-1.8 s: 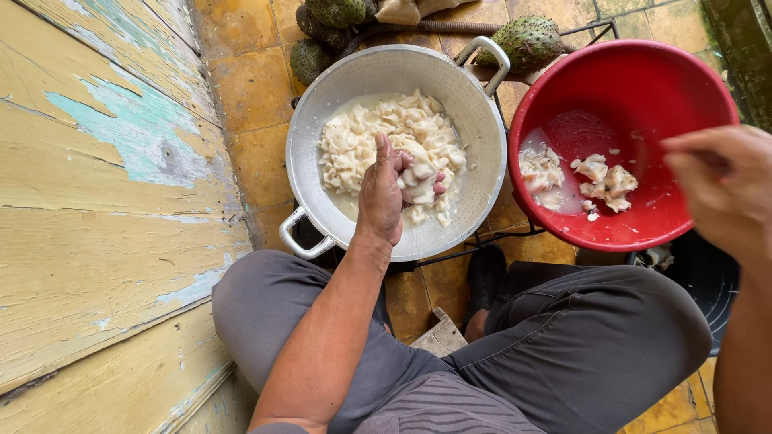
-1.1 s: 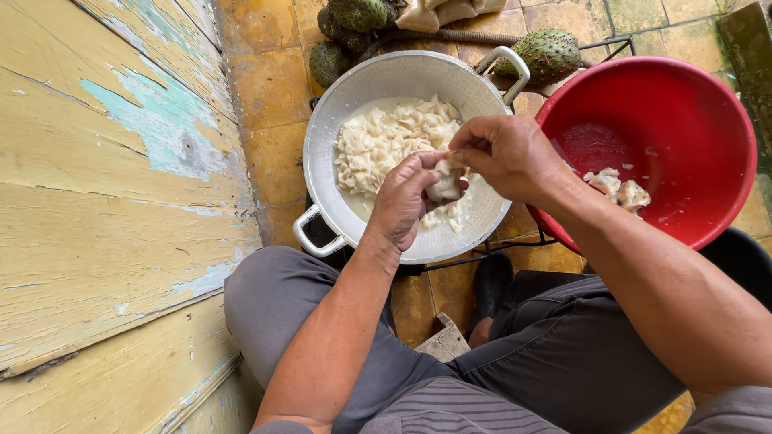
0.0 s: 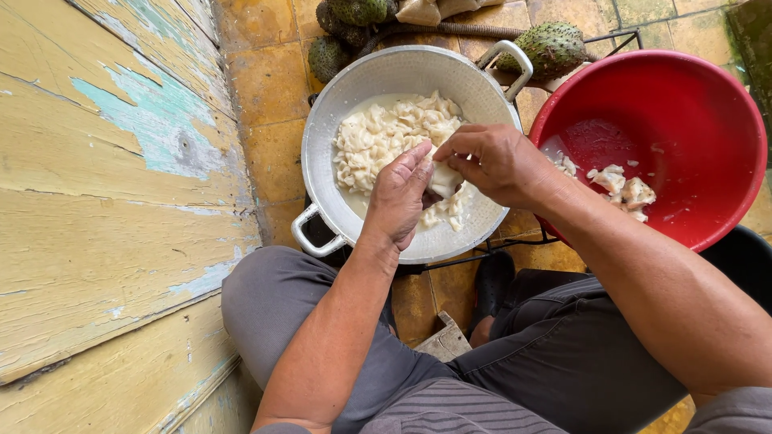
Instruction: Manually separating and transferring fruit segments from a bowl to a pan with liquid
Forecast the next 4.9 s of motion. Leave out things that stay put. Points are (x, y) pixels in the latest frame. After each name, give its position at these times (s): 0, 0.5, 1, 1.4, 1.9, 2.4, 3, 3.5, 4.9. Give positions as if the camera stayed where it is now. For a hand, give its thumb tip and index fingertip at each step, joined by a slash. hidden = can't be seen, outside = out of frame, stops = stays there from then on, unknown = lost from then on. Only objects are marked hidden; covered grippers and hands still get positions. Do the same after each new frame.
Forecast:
handful of white soursop pulp: (443, 178) (432, 172) (425, 163) (425, 168) (426, 173) (430, 174) (417, 165) stops
left hand: (421, 166)/(420, 145) (428, 181)/(426, 149) (426, 173)/(416, 150) (433, 165)/(421, 155) (432, 169)/(423, 163) (435, 169)/(425, 162) (418, 166)/(410, 150) (432, 167)/(415, 152) (428, 167)/(412, 154)
right hand: (452, 162)/(451, 165) (469, 141)/(469, 148) (461, 151)/(458, 150) (442, 167)/(441, 161) (451, 170)/(443, 167) (451, 163)/(443, 164) (471, 145)/(469, 138) (443, 172)/(445, 157) (449, 164)/(442, 155)

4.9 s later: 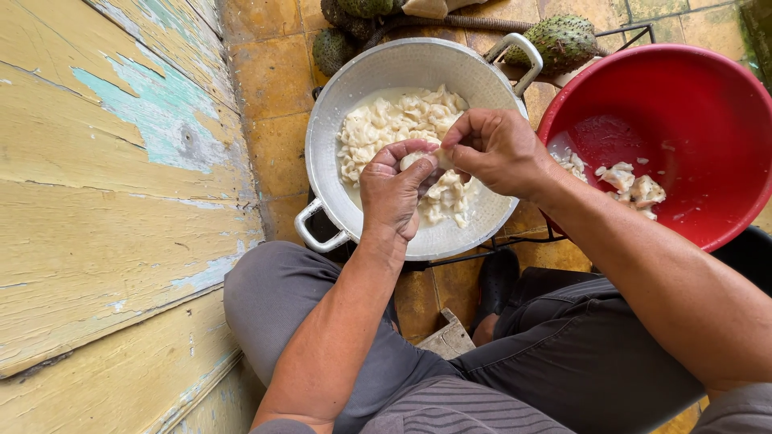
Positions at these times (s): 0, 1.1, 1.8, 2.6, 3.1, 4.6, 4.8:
handful of white soursop pulp: (423, 160) (418, 158) (428, 152) (434, 154) (437, 160) (448, 160) (447, 150)
left hand: (434, 160)/(418, 146) (411, 156)/(408, 139) (430, 154)/(420, 141) (435, 162)/(424, 150) (435, 171)/(433, 159) (448, 163)/(439, 154) (443, 158)/(434, 148)
right hand: (456, 157)/(449, 148) (463, 143)/(457, 141) (444, 159)/(443, 151) (448, 156)/(447, 157) (452, 162)/(449, 167) (466, 158)/(460, 154) (476, 150)/(465, 147)

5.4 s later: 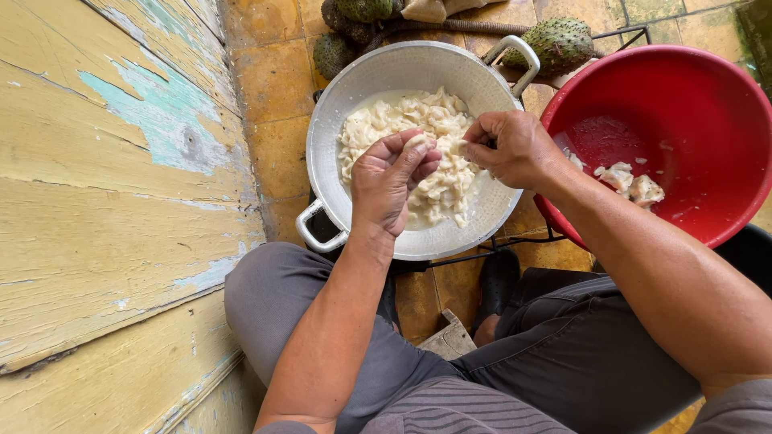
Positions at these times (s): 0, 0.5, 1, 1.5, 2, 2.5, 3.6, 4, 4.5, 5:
handful of white soursop pulp: (421, 143) (435, 151) (442, 157) (440, 154) (443, 154) (446, 152) (434, 151) (436, 145) hidden hidden
left hand: (422, 146)/(416, 134) (428, 153)/(427, 147) (442, 160)/(439, 150) (438, 156)/(439, 147) (441, 151)/(444, 150) (436, 158)/(451, 158) (425, 156)/(431, 154) (383, 134)/(406, 139) (323, 136)/(377, 107) (415, 156)/(411, 130)
right hand: (475, 151)/(470, 147) (467, 145)/(463, 143) (453, 160)/(454, 159) (464, 157)/(462, 157) (462, 161)/(459, 152) (459, 155)/(455, 149) (435, 139)/(435, 141) (443, 138)/(435, 137) (445, 132)/(438, 134) (449, 137)/(437, 138)

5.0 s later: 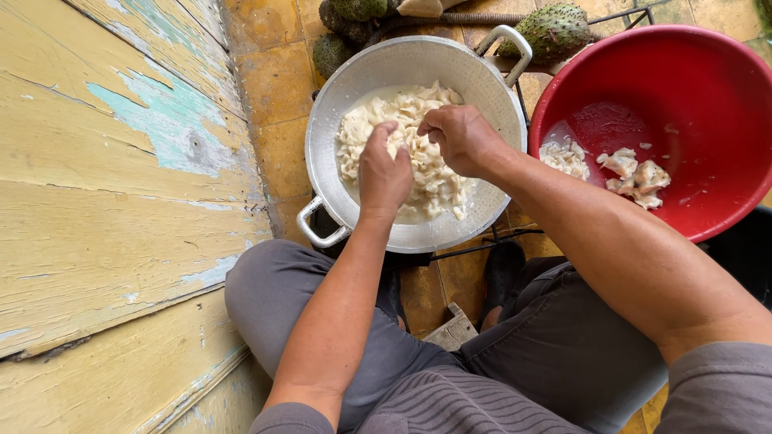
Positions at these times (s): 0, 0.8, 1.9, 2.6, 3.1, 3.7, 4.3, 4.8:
left hand: (400, 151)/(395, 126) (379, 114)/(387, 112) (425, 186)/(416, 157) (444, 179)/(429, 134) (444, 177)/(428, 133) (451, 178)/(432, 138) stops
right hand: (432, 131)/(421, 133) (424, 107)/(417, 116) outside (691, 185)/(686, 171) (624, 193)/(641, 160) (558, 185)/(543, 144) (550, 188)/(540, 160) (541, 185)/(537, 166)

